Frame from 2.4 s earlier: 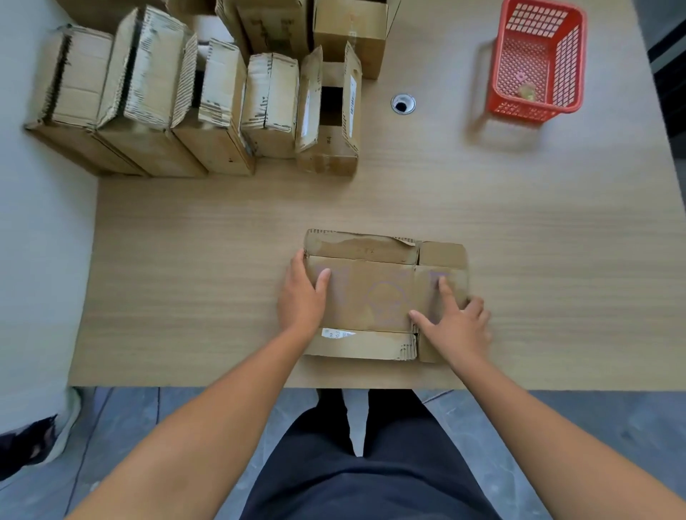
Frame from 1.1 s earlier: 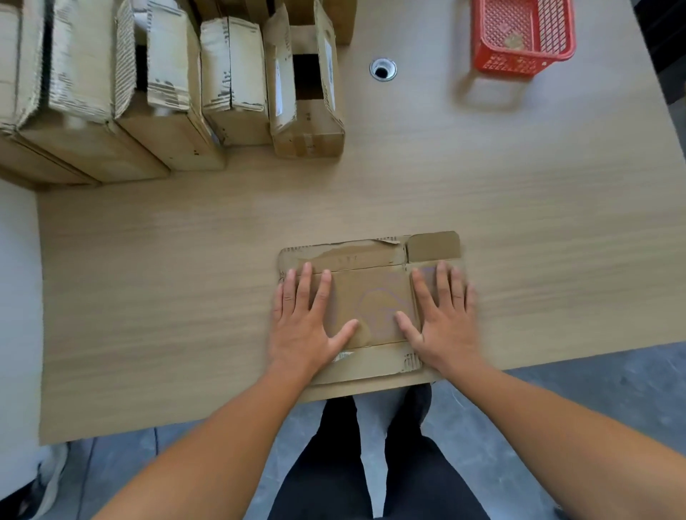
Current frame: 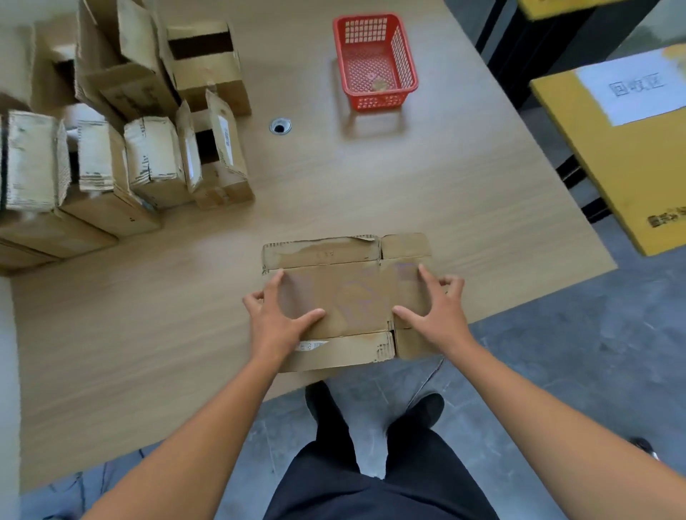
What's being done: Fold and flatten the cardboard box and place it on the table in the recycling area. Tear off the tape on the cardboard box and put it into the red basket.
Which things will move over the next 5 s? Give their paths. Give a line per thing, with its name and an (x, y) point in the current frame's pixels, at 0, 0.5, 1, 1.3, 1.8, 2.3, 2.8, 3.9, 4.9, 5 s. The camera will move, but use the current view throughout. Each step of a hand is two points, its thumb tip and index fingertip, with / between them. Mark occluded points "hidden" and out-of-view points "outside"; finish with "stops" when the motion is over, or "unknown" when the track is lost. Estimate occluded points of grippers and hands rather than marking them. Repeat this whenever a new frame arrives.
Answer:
flattened cardboard box: (349, 300) (655, 287) outside outside outside outside outside outside hidden hidden
left hand: (323, 310)/(283, 270) (598, 283)/(557, 216) outside outside outside outside outside/(681, 152) outside/(661, 176) (430, 403)/(373, 393) (407, 385)/(348, 375)
right hand: (394, 308)/(420, 265) (680, 305)/outside outside outside outside outside outside outside (464, 349)/(427, 303) (443, 340)/(407, 293)

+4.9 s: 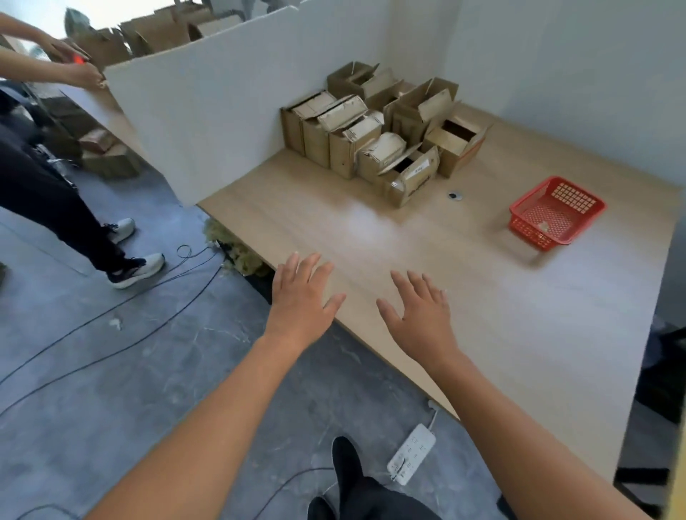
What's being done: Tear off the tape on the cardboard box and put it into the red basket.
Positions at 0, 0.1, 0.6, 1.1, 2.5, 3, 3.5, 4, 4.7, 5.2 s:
narrow taped cardboard box with white labels: (411, 177) (411, 177) (411, 177) (411, 177) (386, 221) (377, 253) (384, 253) (395, 241) (407, 262) (419, 269)
strip of clear packing tape: hidden hidden hidden hidden hidden hidden hidden (401, 203) (404, 233) (413, 242)
left hand: (340, 291)/(328, 260) (342, 271)/(330, 242) (351, 207)/(345, 185) (362, 174)/(362, 159) (351, 220)/(355, 222) (361, 237)/(368, 225) (376, 228)/(381, 217) (382, 205)/(387, 202) (386, 244)/(397, 230) (394, 257)/(395, 259)
right hand: (382, 300)/(394, 271) (379, 285)/(392, 257) (381, 219)/(400, 202) (388, 195)/(410, 184) (362, 229)/(379, 233) (373, 244)/(400, 249) (388, 245)/(409, 239) (413, 214)/(417, 222) (424, 244)/(434, 230) (413, 258)/(428, 241)

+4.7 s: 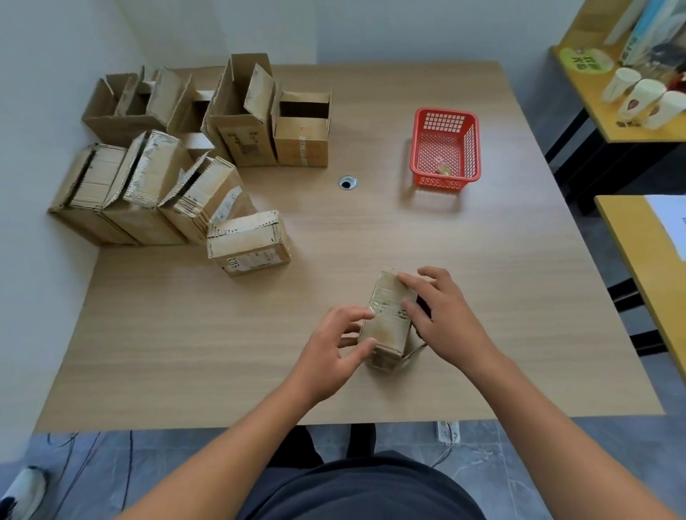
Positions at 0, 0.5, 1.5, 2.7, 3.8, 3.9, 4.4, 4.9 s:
narrow taped cardboard box with white labels: (390, 319) (418, 327) (421, 328) (413, 329) (405, 324) (404, 324) (392, 323) (391, 326)
strip of clear packing tape: (379, 306) (400, 312) (407, 310) (399, 313) (393, 293) (390, 292) (376, 290) (368, 292)
left hand: (374, 340)/(376, 315) (397, 350)/(400, 351) (392, 347)/(380, 307) (400, 323)/(397, 295) (398, 295)/(393, 276) (400, 292)/(394, 273) (373, 279)/(379, 281) (392, 280)/(387, 262)
right hand: (406, 300)/(401, 274) (415, 333)/(410, 295) (416, 355)/(429, 287) (393, 362)/(425, 286) (401, 347)/(426, 278) (399, 347)/(424, 277) (386, 347)/(409, 275) (387, 348)/(408, 275)

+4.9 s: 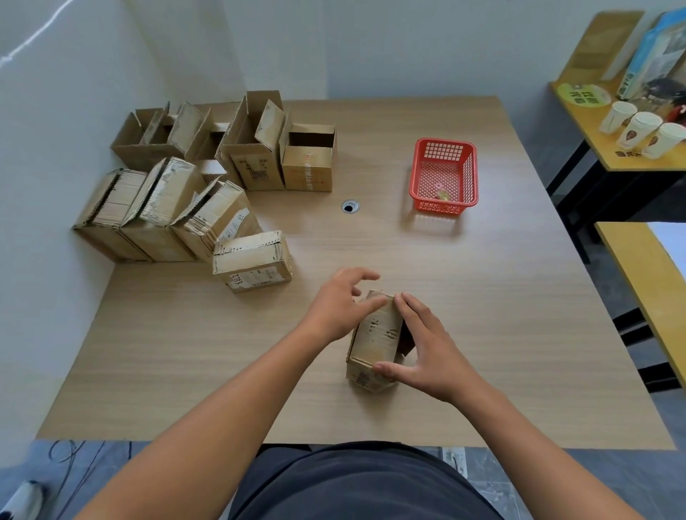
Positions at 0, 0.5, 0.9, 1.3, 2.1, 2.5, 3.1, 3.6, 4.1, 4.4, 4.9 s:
narrow taped cardboard box with white labels: (376, 340) (375, 344) (370, 340) (377, 343) (385, 357) (365, 365) (364, 353) (372, 357) stops
strip of clear packing tape: (359, 308) (353, 310) (347, 312) (349, 327) (363, 349) (361, 355) (367, 348) (382, 347) stops
left hand: (382, 297)/(378, 279) (378, 287)/(373, 298) (343, 288)/(352, 295) (353, 324)/(361, 305) (358, 341)/(364, 337) (354, 351)/(354, 347) (361, 351)/(356, 338) (373, 351)/(374, 333) (383, 348)/(377, 349) (395, 352)/(378, 342) (386, 351)/(380, 343)
right hand: (375, 363)/(397, 292) (370, 377)/(404, 297) (365, 373)/(395, 296) (371, 372)/(404, 298) (370, 355)/(413, 305) (367, 358)/(404, 316) (399, 351)/(411, 314) (403, 377)/(407, 322) stops

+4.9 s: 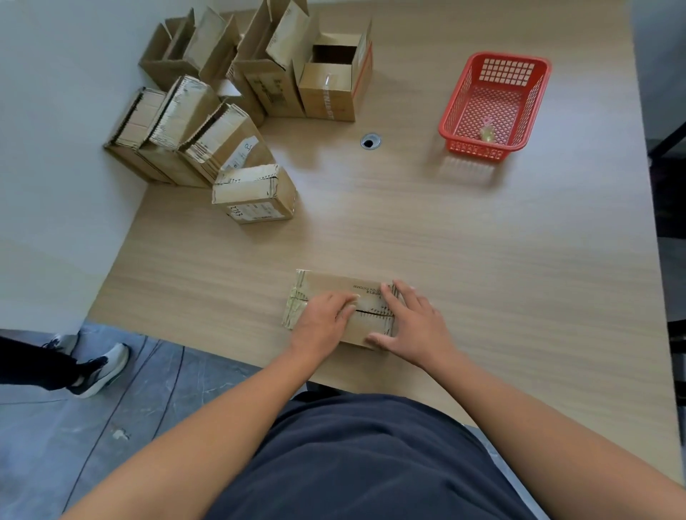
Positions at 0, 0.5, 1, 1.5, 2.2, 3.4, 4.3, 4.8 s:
narrow taped cardboard box with white labels: (343, 309) (340, 310) (340, 310) (340, 309) (341, 309) (330, 309) stops
strip of clear packing tape: (353, 303) (345, 301) (341, 300) (337, 298) (323, 294) (296, 294) (288, 290) (289, 293)
left hand: (353, 306)/(353, 297) (343, 301)/(344, 291) (341, 310)/(335, 295) (339, 304)/(335, 297) (326, 299)/(320, 294) (298, 299)/(301, 282) (286, 297)/(292, 281) (282, 320)/(290, 315)
right hand: (367, 333)/(385, 281) (366, 334)/(385, 282) (366, 334)/(384, 282) (366, 335)/(384, 283) (350, 330)/(370, 287) (332, 328)/(354, 282) (330, 327)/(353, 283) (319, 336)/(329, 299)

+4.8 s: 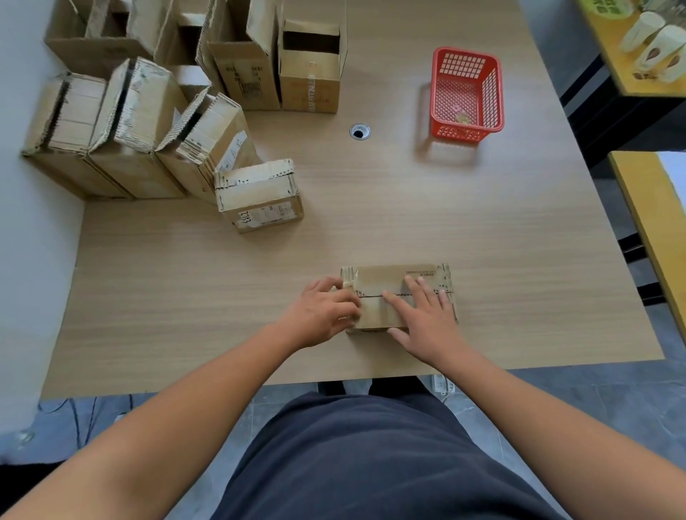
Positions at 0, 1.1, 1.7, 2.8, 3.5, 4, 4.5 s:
narrow taped cardboard box with white labels: (397, 297) (411, 284) (414, 286) (418, 286) (407, 288) (420, 292) (468, 280)
strip of clear packing tape: (350, 292) (361, 295) (359, 299) hidden (351, 302) (367, 301) (419, 282)
left hand: (353, 321)/(356, 315) (361, 296)/(357, 296) (371, 303)/(377, 289) (371, 297)/(371, 299) (343, 297)/(340, 298) (375, 311)/(365, 310) (418, 289)/(422, 277)
right hand: (387, 328)/(385, 289) (381, 282)/(372, 257) (390, 283)/(381, 253) (387, 284)/(377, 257) (374, 298)/(374, 271) (387, 333)/(399, 290) (446, 329)/(451, 269)

